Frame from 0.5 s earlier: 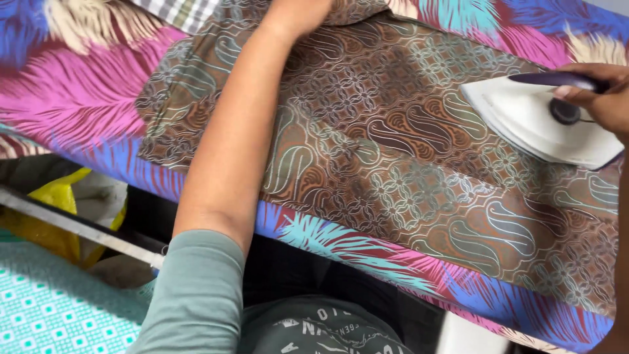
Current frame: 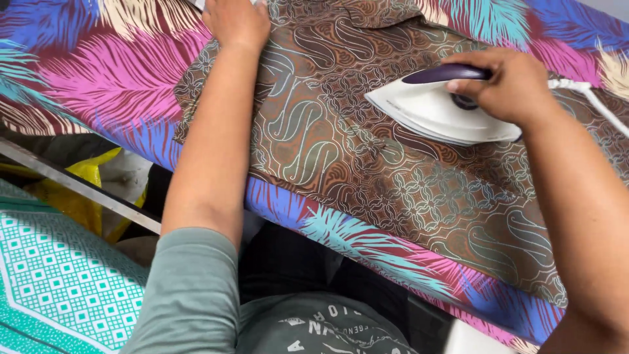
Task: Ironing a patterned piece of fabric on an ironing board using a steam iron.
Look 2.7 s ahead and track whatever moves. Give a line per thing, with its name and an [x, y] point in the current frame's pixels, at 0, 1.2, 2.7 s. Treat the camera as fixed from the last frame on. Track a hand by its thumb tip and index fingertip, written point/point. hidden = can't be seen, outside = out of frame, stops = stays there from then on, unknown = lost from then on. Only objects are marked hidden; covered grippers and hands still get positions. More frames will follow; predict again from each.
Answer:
white and purple iron: [444, 106] [331, 51] [449, 66]
left hand: [258, 4]/outside outside/[249, 7] [320, 50]/[311, 18]
right hand: [449, 88]/[448, 59] [323, 22]/outside [460, 31]/[483, 17]

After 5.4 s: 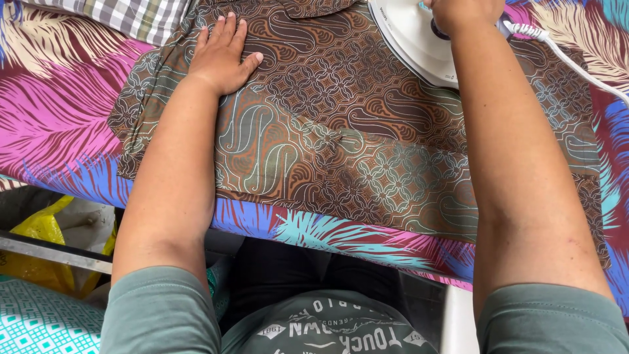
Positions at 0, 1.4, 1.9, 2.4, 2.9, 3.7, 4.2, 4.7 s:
white and purple iron: [421, 37] hidden [568, 95] [570, 124] [500, 126] [403, 115] [439, 100] [546, 115]
left hand: [261, 52]/[244, 20] [263, 51]/[247, 20] [263, 54]/[246, 22] [265, 62]/[251, 31] [266, 62]/[248, 49] [265, 61]/[247, 51] [264, 59]/[247, 25] [264, 59]/[246, 26]

